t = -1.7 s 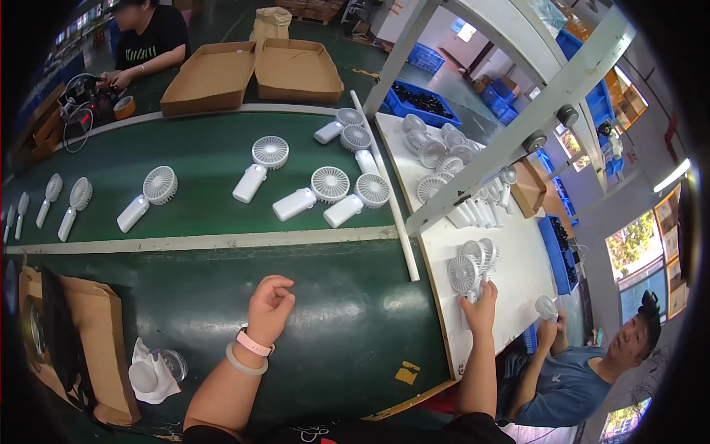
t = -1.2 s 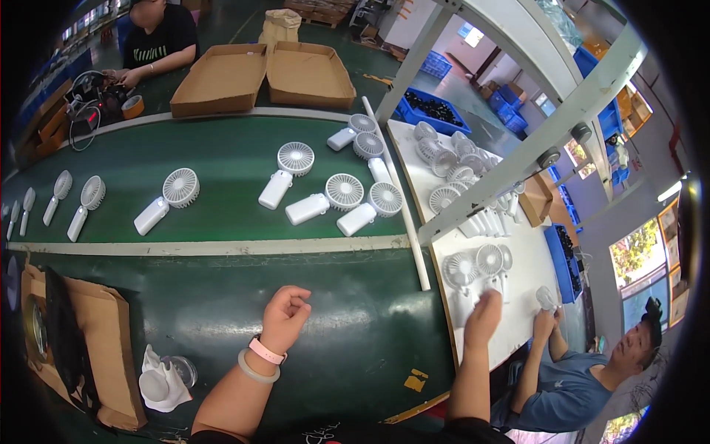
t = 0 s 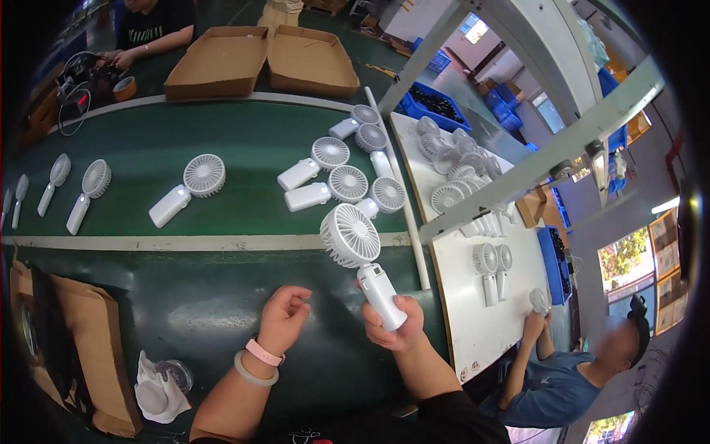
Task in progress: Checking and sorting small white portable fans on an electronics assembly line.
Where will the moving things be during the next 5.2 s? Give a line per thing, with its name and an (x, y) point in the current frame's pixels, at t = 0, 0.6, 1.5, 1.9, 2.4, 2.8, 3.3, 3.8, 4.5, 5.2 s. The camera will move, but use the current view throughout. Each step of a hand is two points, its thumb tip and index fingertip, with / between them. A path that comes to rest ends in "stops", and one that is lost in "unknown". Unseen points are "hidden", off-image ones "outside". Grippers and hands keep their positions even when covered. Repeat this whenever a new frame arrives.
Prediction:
white portable fan: (362, 259) (314, 208) (225, 39) stops
white portable fan: (192, 186) (192, 186) (210, 176) (212, 170) (293, 218) (288, 235) (292, 238) (294, 236) (267, 253) (263, 257)
white portable fan: (332, 189) (332, 189) (332, 189) (332, 189) (332, 189) (332, 189) (332, 189) (332, 189) (328, 184) (318, 230)
left hand: (306, 307)/(307, 296) (312, 305)/(314, 293) (315, 305)/(316, 295) (312, 304)/(312, 295) (310, 306)/(308, 292) (297, 303)/(269, 265) (297, 307)/(278, 269) (298, 307)/(280, 270) (280, 307)/(278, 276) (258, 287)/(276, 278)
right hand: (401, 296)/(360, 287) (311, 234)/(303, 233) (220, 211)/(216, 189) (230, 207)/(235, 186) (329, 239)/(301, 226) (292, 270)/(289, 246) (295, 269)/(286, 251) (297, 265)/(287, 251) (292, 190)/(305, 183) (349, 255)/(310, 243)

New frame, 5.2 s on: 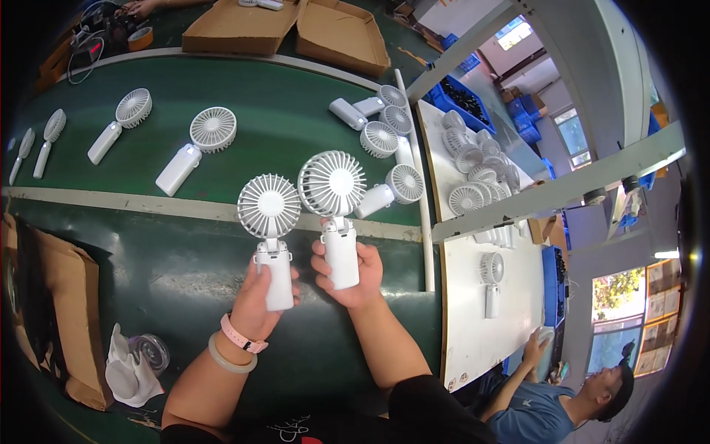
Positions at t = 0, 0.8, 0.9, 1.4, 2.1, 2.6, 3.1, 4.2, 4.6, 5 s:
white portable fan: (272, 233) (261, 238) (262, 242) (265, 247) (257, 245) (258, 255) (260, 248) (277, 253) (363, 253) (348, 256)
white portable fan: (335, 211) (334, 218) (335, 219) (336, 219) (292, 237) (296, 242) (292, 238) (307, 234) (336, 241) (320, 245)
white portable fan: (394, 190) (394, 190) (394, 190) (394, 190) (394, 190) (400, 195) (347, 225) (320, 210) (305, 226) (291, 229)
left hand: (261, 264)/(282, 256) (292, 295)/(283, 267) (295, 298)/(285, 275) (293, 305)/(281, 283) (268, 301)/(281, 248) (278, 313)/(288, 253) (273, 306)/(280, 250) (311, 311)/(299, 259) (322, 321)/(312, 270) (317, 318)/(324, 294)
right hand: (364, 243)/(324, 224) (321, 251)/(317, 228) (321, 250)/(317, 227) (323, 250)/(318, 229) (350, 204)/(366, 189) (388, 249)/(410, 208) (338, 255)/(334, 232) (310, 292)/(318, 238) (363, 279)/(310, 251) (357, 283)/(298, 255)

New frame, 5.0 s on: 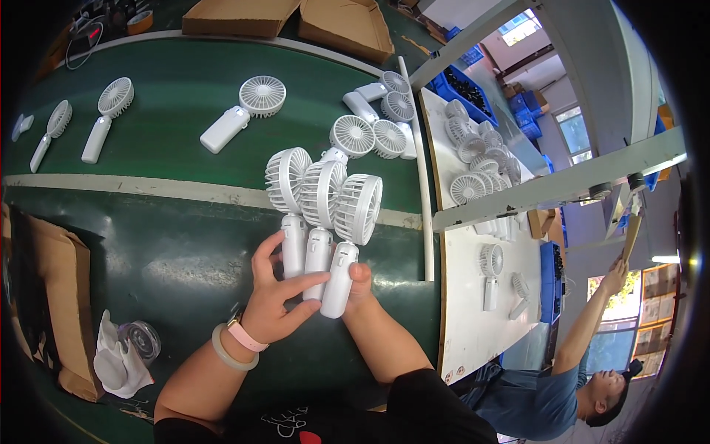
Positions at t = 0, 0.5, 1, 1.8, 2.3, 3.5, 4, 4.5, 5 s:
white portable fan: (351, 236) (355, 241) (457, 307) (485, 275) stops
white portable fan: (322, 223) (341, 222) (471, 285) (503, 276) stops
white portable fan: (291, 206) (323, 205) (474, 268) (510, 275) stops
white portable fan: (347, 143) (347, 143) (347, 143) (346, 139) (351, 193) (323, 209) (326, 209) (284, 223) (261, 220)
white portable fan: (247, 109) (247, 109) (247, 109) (247, 109) (247, 109) (247, 109) (247, 109) (357, 131) (349, 205)
left hand: (315, 304)/(323, 278) (302, 292)/(314, 285) (309, 303)/(305, 296) (301, 284)/(300, 281) (277, 272)/(274, 272) (304, 287)/(290, 237) (302, 290)/(292, 240) (294, 280)/(287, 252) (288, 276)/(282, 251)
right hand: (358, 267)/(297, 237) (340, 278)/(304, 237) (432, 325)/(457, 296) (314, 180)/(321, 163) (351, 227)/(338, 199) (313, 241)/(308, 220) (315, 241)/(308, 217) (346, 168)/(370, 150) (365, 243)/(325, 232)

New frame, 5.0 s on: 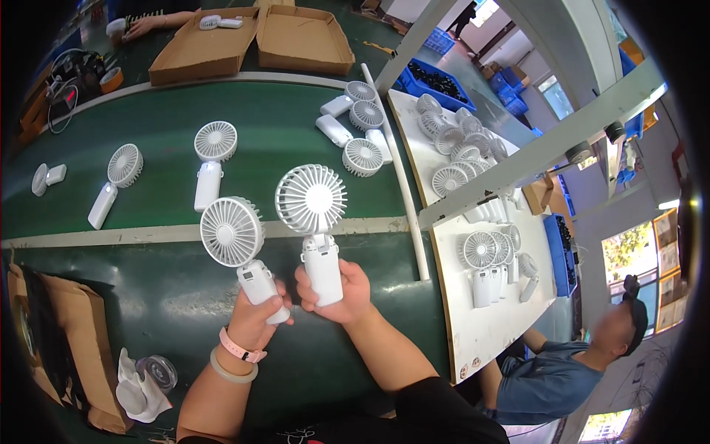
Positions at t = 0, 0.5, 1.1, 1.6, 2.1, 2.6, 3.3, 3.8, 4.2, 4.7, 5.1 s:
white portable fan: (352, 148) (352, 148) (352, 148) (352, 148) (352, 148) (352, 148) (312, 181) (333, 175) (316, 185) (328, 218) (323, 228)
white portable fan: (243, 253) (232, 257) (232, 262) (232, 262) (234, 261) (239, 260) (239, 257) (237, 257) (231, 262) stops
white portable fan: (315, 225) (317, 224) (307, 236) (307, 237) (307, 238) (267, 256) (267, 245) (264, 248) (255, 252) stops
left hand: (279, 299)/(272, 277) (273, 300)/(265, 280) (274, 307)/(265, 280) (270, 306)/(266, 264) (267, 306)/(268, 258) (263, 303)/(269, 266) (271, 304)/(267, 260) (270, 301)/(266, 256) (267, 301)/(260, 254) (256, 302)/(257, 254) (260, 309)/(257, 256)
right hand: (345, 256)/(305, 253) (336, 250)/(305, 245) (306, 267)/(299, 248) unknown

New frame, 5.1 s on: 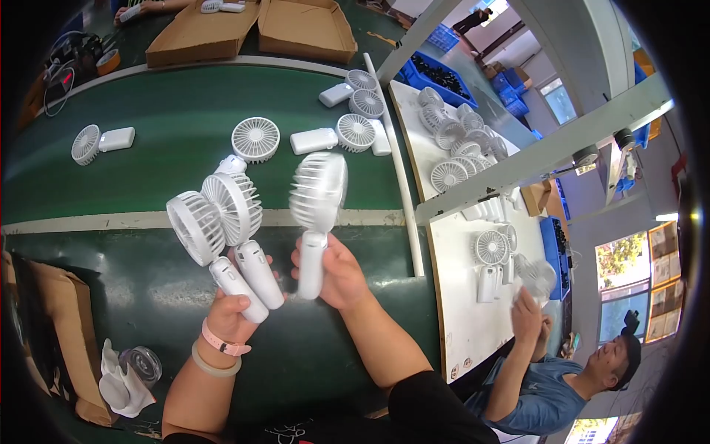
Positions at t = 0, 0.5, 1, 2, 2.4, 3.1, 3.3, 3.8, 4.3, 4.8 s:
white portable fan: (316, 218) (308, 224) (309, 216) (313, 21) stops
white portable fan: (212, 250) (219, 251) (213, 249) (201, 247) (213, 248) (213, 250) (213, 251) (215, 251) (215, 257) (300, 277)
white portable fan: (243, 235) (252, 237) (242, 234) (226, 229) (243, 234) (245, 235) (244, 236) (246, 236) (246, 236) (274, 238)
white portable fan: (248, 149) (248, 149) (248, 149) (270, 154) (313, 218) (305, 213) (304, 217) (304, 220) (301, 221) (258, 200)
left hand: (247, 301)/(246, 245) (257, 304)/(251, 243) (249, 294)/(247, 244) (243, 292)/(241, 241) (242, 295)/(248, 245) (241, 302)/(250, 246) (243, 303)/(251, 247) (249, 302)/(250, 246) (266, 307)/(259, 252) (306, 317)/(277, 255)
right hand: (329, 244)/(305, 231) (306, 256)/(301, 234) (299, 255)/(298, 225) (281, 187)/(302, 169) (346, 240)/(299, 229) (336, 235)/(294, 229) (307, 248)/(302, 226) (302, 252)/(299, 230) (299, 253)/(298, 230) (296, 312)/(285, 251)

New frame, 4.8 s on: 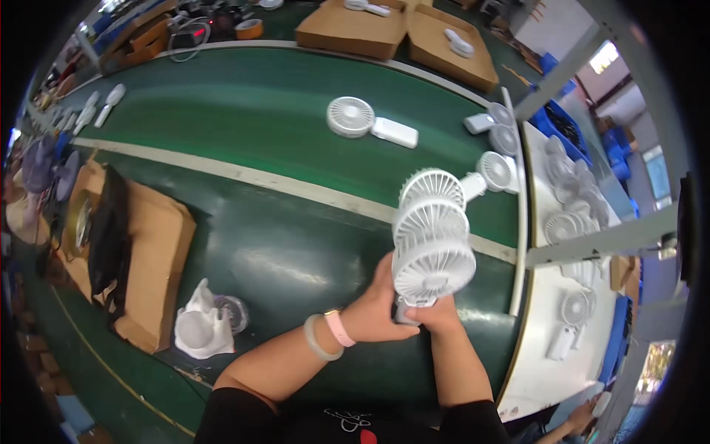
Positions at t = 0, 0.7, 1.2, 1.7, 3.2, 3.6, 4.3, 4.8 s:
white portable fan: (430, 280) (476, 278) (535, 324) (548, 318) stops
white portable fan: (429, 239) (451, 263) (551, 322) (564, 316) stops
white portable fan: (487, 178) (487, 178) (487, 178) (487, 178) (487, 178) (492, 188) (446, 215) (457, 231)
white portable fan: (429, 201) (420, 251) (566, 321) (575, 315) stops
white portable fan: (367, 122) (367, 122) (367, 122) (367, 122) (392, 248) (392, 236) (379, 219) (401, 231)
left hand: (409, 318)/(405, 254) (377, 260)/(380, 242) (376, 264)/(379, 247) (385, 272)/(386, 254) (408, 286)/(413, 259) (369, 252)/(392, 252) (345, 237)/(381, 242) (351, 245)/(393, 259)
right hand: (409, 311)/(410, 253) (490, 304)/(430, 268) (521, 343)/(549, 333) (438, 260)/(457, 235) (420, 252)/(407, 249) (476, 219)/(502, 201) (461, 251)/(437, 232) (463, 262)/(426, 237)

